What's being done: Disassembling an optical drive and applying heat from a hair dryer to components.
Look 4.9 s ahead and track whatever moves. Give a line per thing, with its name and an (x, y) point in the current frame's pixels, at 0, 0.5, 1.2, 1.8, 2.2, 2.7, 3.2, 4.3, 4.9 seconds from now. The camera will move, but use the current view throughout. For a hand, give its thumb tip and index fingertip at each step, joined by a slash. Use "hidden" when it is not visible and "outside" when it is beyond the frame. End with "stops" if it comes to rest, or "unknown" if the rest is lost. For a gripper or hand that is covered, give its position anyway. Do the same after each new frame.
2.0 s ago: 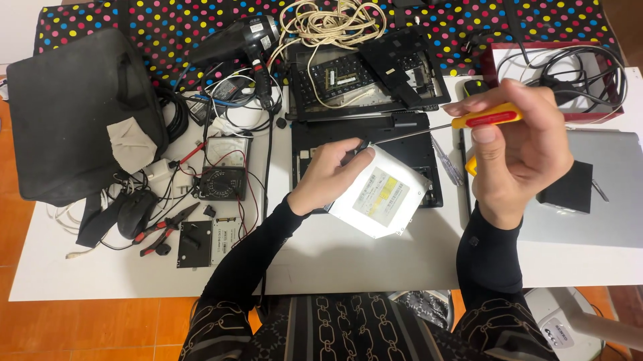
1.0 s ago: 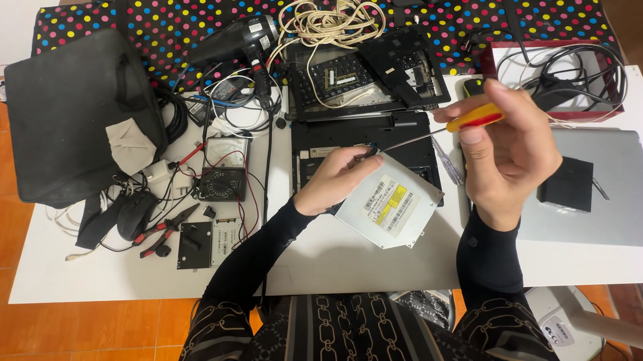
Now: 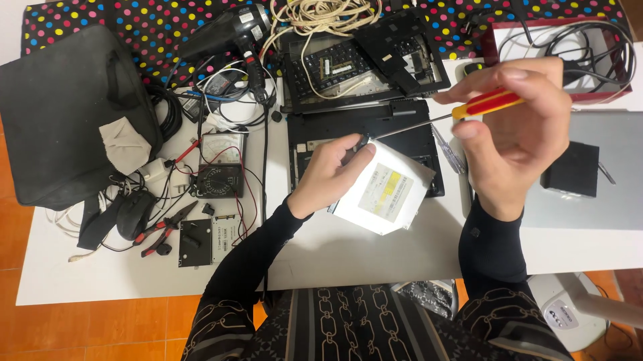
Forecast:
slim optical drive: (382, 188) (379, 190) (378, 193) (378, 192) (376, 193) (374, 191) (373, 190) (369, 183) (359, 168)
silver metal drive cover: (385, 189) (383, 192) (381, 195) (381, 194) (379, 194) (378, 192) (377, 192) (373, 185) (362, 169)
left hand: (371, 151)/(372, 159) (369, 152)/(373, 152) (370, 154)/(374, 156) (369, 155)/(370, 160) (368, 155)/(367, 162) (367, 153)/(365, 160) (366, 152)/(366, 158) (360, 147)/(361, 154) (349, 140)/(342, 149)
right hand: (463, 119)/(505, 78) (472, 101)/(510, 69) (484, 108)/(517, 69) (474, 110)/(499, 72) (466, 114)/(488, 79) (465, 114)/(495, 97) (488, 99)/(514, 61) (495, 100)/(522, 68) (489, 120)/(530, 83)

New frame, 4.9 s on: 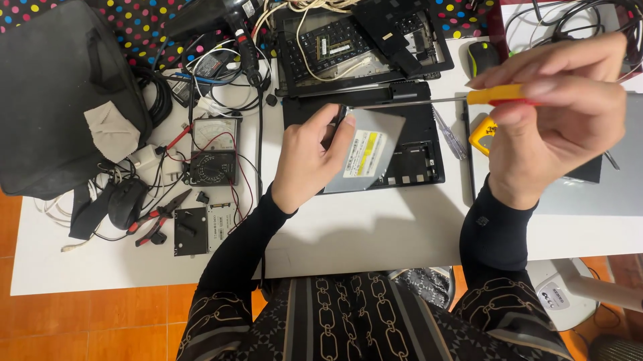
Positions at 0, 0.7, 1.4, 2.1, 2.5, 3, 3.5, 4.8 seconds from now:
yellow and red screwdriver: (477, 97) (415, 131) (372, 182) (371, 190) (373, 192) (400, 178) (388, 168) (418, 149)
slim optical drive: (362, 151) (320, 82) (320, 112) (322, 116) (325, 116) (332, 142) (370, 199) (338, 169)
silver metal drive cover: (365, 152) (339, 128) (319, 109) (321, 113) (324, 113) (335, 142) (371, 201) (340, 170)
left hand: (352, 121)/(344, 131) (308, 111)/(300, 93) (304, 144)/(301, 128) (314, 141)/(306, 134) (312, 142)/(305, 133) (308, 142)/(305, 125) (365, 175)/(361, 167) (320, 156)/(316, 138)
right hand: (505, 100)/(554, 59) (424, 133)/(418, 116) (373, 192)/(369, 180) (370, 200)/(370, 189) (370, 204)/(373, 189) (393, 186)/(396, 179) (375, 179)/(376, 177) (410, 152)/(424, 147)

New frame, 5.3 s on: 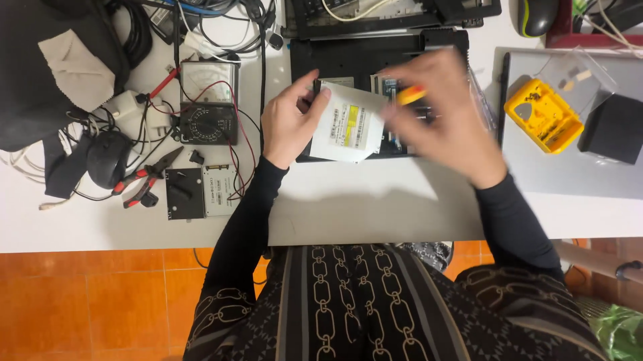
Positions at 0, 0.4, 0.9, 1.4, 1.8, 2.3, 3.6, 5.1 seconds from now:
yellow and red screwdriver: (409, 96) (355, 124) (365, 124) (368, 129) (366, 137) (370, 138) (369, 131) (368, 151)
slim optical drive: (348, 123) (343, 125) (348, 129) (349, 135) (346, 138) (342, 137) (341, 127) (339, 141)
silver metal drive cover: (351, 124) (346, 127) (354, 132) (355, 138) (354, 140) (348, 137) (346, 127) (344, 141)
left hand: (326, 93)/(312, 68) (327, 87)/(326, 69) (335, 106)/(365, 80) (338, 118)/(366, 85) (344, 133)/(366, 77) (328, 123)/(355, 72) (325, 120)/(350, 72) (330, 141)/(347, 73)
right hand: (391, 113)/(395, 70) (340, 174)/(353, 85) (342, 184)/(363, 85) (343, 184)/(369, 87) (345, 180)/(366, 93) (341, 184)/(367, 87) (344, 170)/(363, 81) (346, 183)/(359, 96)

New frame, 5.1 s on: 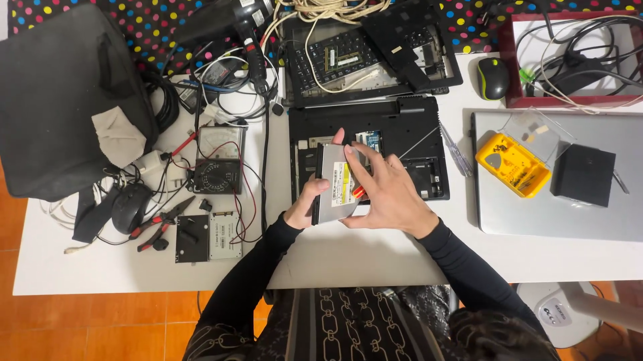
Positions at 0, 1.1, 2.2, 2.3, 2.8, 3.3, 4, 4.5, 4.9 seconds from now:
yellow and red screwdriver: (361, 192) hidden (508, 219) (508, 219) (508, 220) (538, 219) (624, 200) (634, 204) (638, 206)
slim optical drive: (336, 183) (302, 137) (307, 136) (307, 137) (309, 139) (310, 139) (309, 141) (308, 144) (309, 151)
silver metal drive cover: (340, 183) (305, 138) (310, 136) (310, 138) (312, 140) (313, 139) (313, 141) (312, 144) (313, 151)
left hand: (325, 182)/(341, 130) (284, 131)/(307, 102) (285, 135)/(305, 101) (285, 135)/(307, 101) (287, 135)/(308, 103) (289, 131)/(311, 102) (294, 128)/(312, 100) (292, 130)/(311, 99) (285, 140)/(312, 106)

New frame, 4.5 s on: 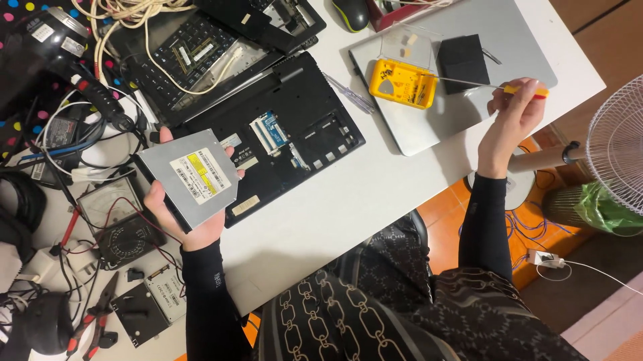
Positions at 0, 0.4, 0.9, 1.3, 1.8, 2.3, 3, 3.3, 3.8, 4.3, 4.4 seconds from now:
yellow and red screwdriver: (506, 88) (509, 88) (313, 113) (280, 131) (278, 140) (280, 144) (284, 149) stops
slim optical drive: (189, 178) (191, 188) (206, 199) (210, 195) (213, 193) (241, 189) (272, 208) (271, 210) (276, 211) (277, 222) (273, 220)
silver metal drive cover: (193, 176) (196, 186) (209, 197) (212, 193) (216, 191) (245, 188) (282, 204) (280, 207) (287, 208) (287, 217) (284, 214)
left hand: (155, 178)/(165, 127) (149, 195)/(168, 136) (150, 206)/(178, 144) (156, 200)/(182, 142) (160, 200)/(187, 141) (200, 189)/(224, 139) (271, 199)/(285, 163) (269, 205)/(281, 161) (276, 206)/(289, 168) (274, 227)/(267, 155) (270, 224)/(263, 156)
right hand: (535, 85)/(514, 89) (540, 89)/(519, 94) (316, 118)/(306, 105) (303, 146)/(282, 131) (297, 152)/(281, 141) (286, 210)/(274, 137) (289, 244)/(262, 176) (289, 242)/(268, 180) (295, 242)/(270, 187) (294, 244)/(273, 200) (292, 241)/(272, 197)

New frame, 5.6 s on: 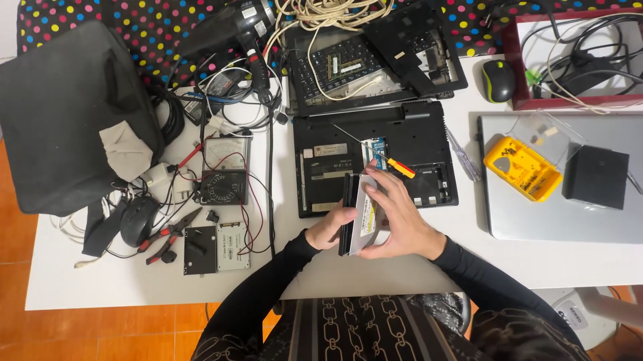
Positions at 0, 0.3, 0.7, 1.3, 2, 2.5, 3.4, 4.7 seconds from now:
slim optical drive: (351, 214) (351, 214) (348, 200) (328, 183) (328, 187) (329, 185) (329, 186) (322, 184)
silver metal drive cover: (365, 216) (366, 215) (398, 189) (433, 163) (428, 169) stops
left hand: (353, 211)/(377, 181) (353, 213)/(368, 164) (336, 196)/(353, 149) (294, 175)/(336, 138) (286, 172)/(338, 139) (289, 169)/(339, 139) (291, 169)/(340, 140) (280, 168)/(334, 135)
right hand: (357, 251)/(367, 188) (359, 252)/(368, 187) (394, 239)/(402, 156) (489, 153)/(409, 131) (479, 156)/(405, 137) stops

